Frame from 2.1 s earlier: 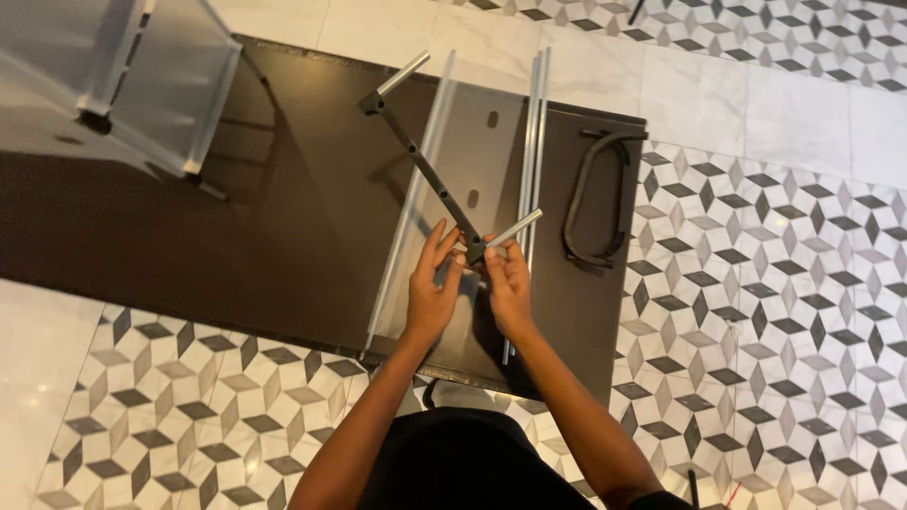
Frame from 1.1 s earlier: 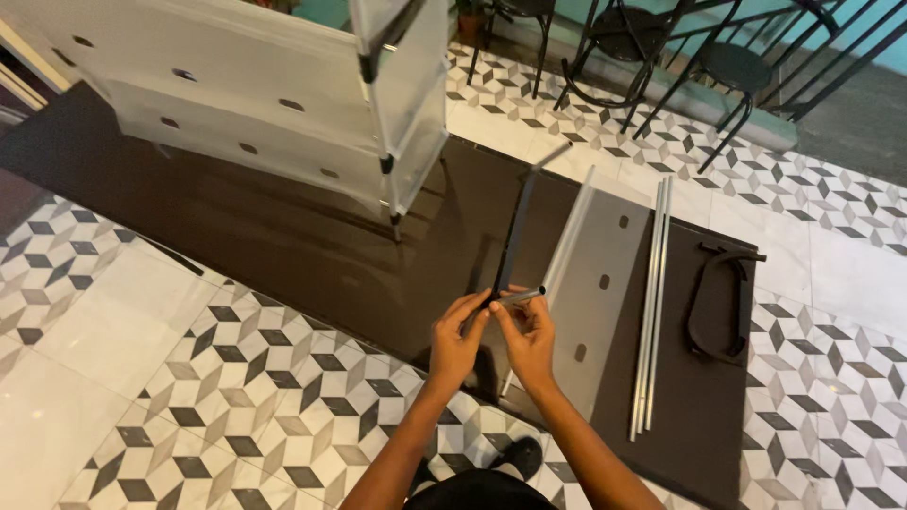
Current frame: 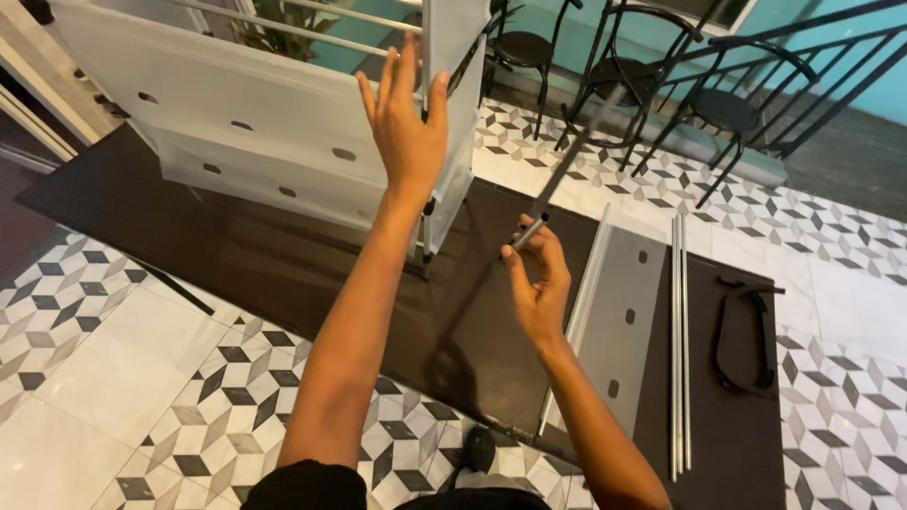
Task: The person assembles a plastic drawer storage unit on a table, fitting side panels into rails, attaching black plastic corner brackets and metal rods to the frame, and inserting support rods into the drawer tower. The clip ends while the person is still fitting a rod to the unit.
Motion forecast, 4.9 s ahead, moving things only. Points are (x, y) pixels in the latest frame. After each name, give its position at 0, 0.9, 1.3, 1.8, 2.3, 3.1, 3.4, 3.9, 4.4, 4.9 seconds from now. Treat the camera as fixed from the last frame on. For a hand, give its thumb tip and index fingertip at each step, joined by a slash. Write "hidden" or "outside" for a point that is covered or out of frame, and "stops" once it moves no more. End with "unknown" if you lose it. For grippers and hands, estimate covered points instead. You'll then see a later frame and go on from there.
black plastic bracket with two short metal rods: (558, 176) (489, 52) (493, 38) (506, 22) outside outside outside outside outside outside
left hand: (444, 79)/(410, 42) (438, 88)/(433, 71) (438, 92)/(432, 76) (438, 101)/(428, 82) (443, 105)/(434, 89) (455, 92)/(461, 32) stops
right hand: (507, 251)/(518, 241) (459, 146)/(465, 120) (464, 138)/(470, 108) (485, 114)/(491, 88) (481, 90)/(490, 71) (500, 54)/(510, 35) (512, 45)/(520, 27) (509, 27)/(518, 8) outside outside

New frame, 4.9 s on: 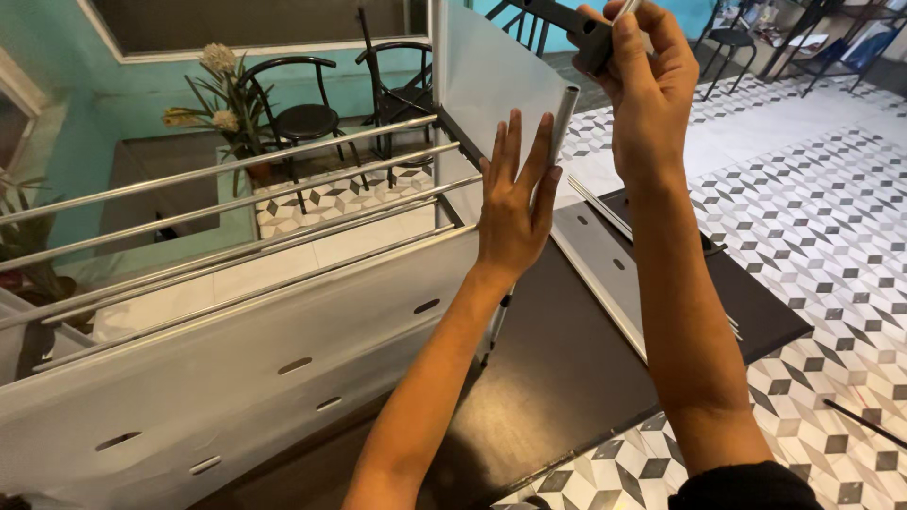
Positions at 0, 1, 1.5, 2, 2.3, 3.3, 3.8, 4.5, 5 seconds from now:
black plastic bracket with two short metal rods: (550, 11) (537, 12) (538, 14) (536, 21) (534, 24) (567, 47) (557, 45) (530, 30) (530, 29)
left hand: (556, 169)/(546, 119) (557, 140)/(519, 76) (555, 147)/(521, 83) (572, 128)/(547, 77) (569, 125)/(551, 77) (566, 124)/(549, 81) (565, 124)/(549, 80) (573, 128)/(549, 79) (577, 128)/(548, 79)
right hand: (632, 21)/(613, 10) (613, 43)/(598, 26) (611, 43)/(598, 23) (606, 47)/(594, 25) (605, 46)/(591, 30) (604, 36)/(593, 20) (595, 39)/(583, 17) (583, 52)/(580, 38) (590, 54)/(588, 42)

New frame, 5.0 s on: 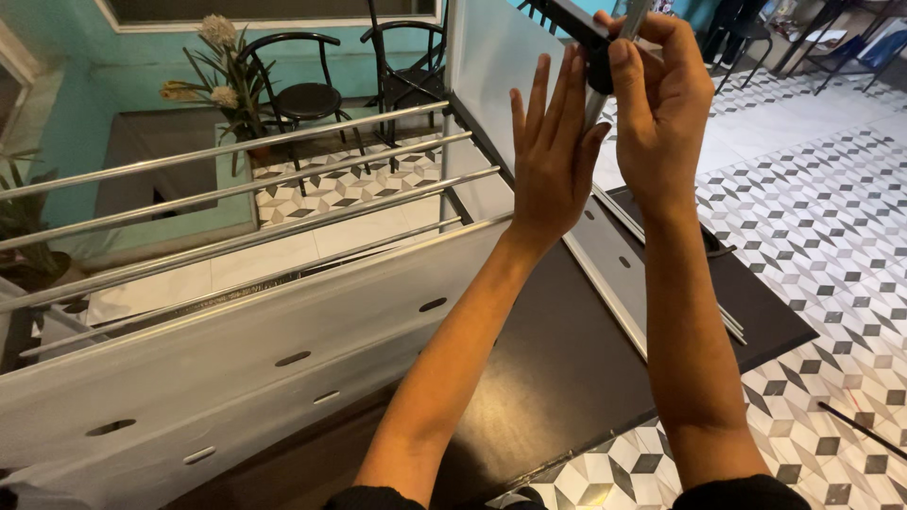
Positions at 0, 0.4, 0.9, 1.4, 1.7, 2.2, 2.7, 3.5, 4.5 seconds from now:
black plastic bracket with two short metal rods: (557, 14) (556, 9) (553, 10) (550, 12) (547, 9) (537, 3) (525, 9) (478, 21) (482, 36)
left hand: (598, 124)/(572, 70) (601, 126)/(574, 65) (600, 124)/(572, 66) (598, 126)/(569, 67) (596, 123)/(560, 66) (573, 105)/(583, 48) (569, 113)/(572, 55) (392, 12)/outside (410, 54)/outside
right hand: (621, 46)/(619, 31) (624, 50)/(617, 23) (623, 49)/(613, 27) (622, 46)/(614, 26) (639, 46)/(610, 31) (626, 62)/(604, 39) (616, 75)/(597, 43) outside outside

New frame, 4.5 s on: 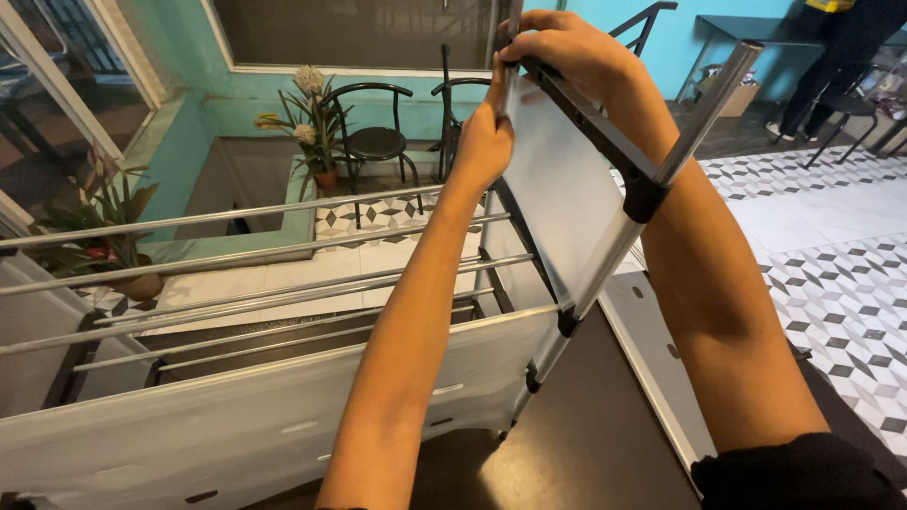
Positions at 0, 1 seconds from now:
black plastic bracket with two short metal rods: (578, 113) (525, 47)
right hand: (508, 53)/(502, 34) (581, 80)/(578, 61)

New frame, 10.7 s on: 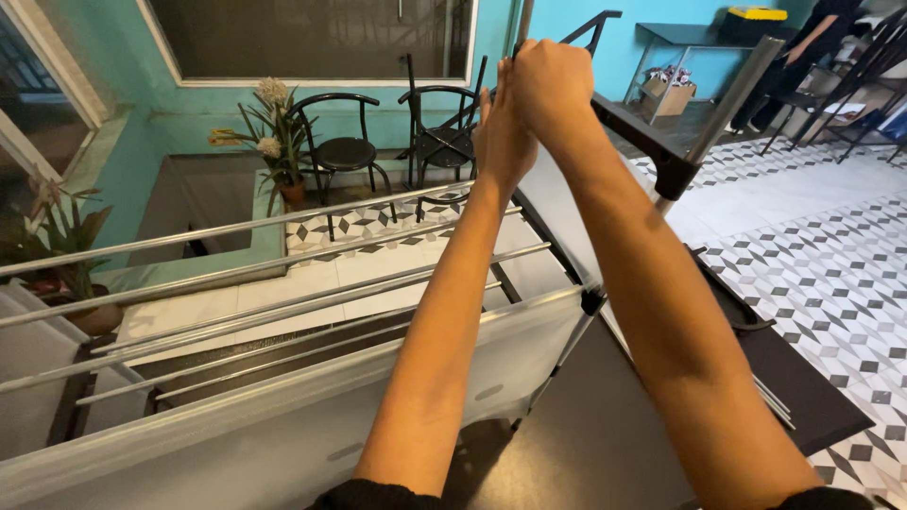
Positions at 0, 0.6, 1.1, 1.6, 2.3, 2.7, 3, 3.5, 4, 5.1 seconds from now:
black plastic bracket with two short metal rods: (607, 113) (600, 112) (610, 113) (599, 123) (587, 104) (589, 111) (590, 112) (573, 93) stops
left hand: (526, 108)/(516, 58) (513, 122)/(511, 66) (523, 153)/(494, 101) (526, 170)/(499, 123) (515, 213)/(478, 166) (548, 195)/(520, 150) (557, 213)/(536, 175) (523, 269)/(503, 230) (488, 314)/(474, 280) (406, 359)/(412, 307)
right hand: (521, 79)/(539, 68) (525, 93)/(536, 72) (539, 88)/(533, 69) (533, 96)/(527, 66) (514, 137)/(525, 73) (550, 131)/(557, 80) (545, 127)/(550, 79) (499, 236)/(516, 166) (536, 297)/(519, 268) (522, 323)/(524, 280)

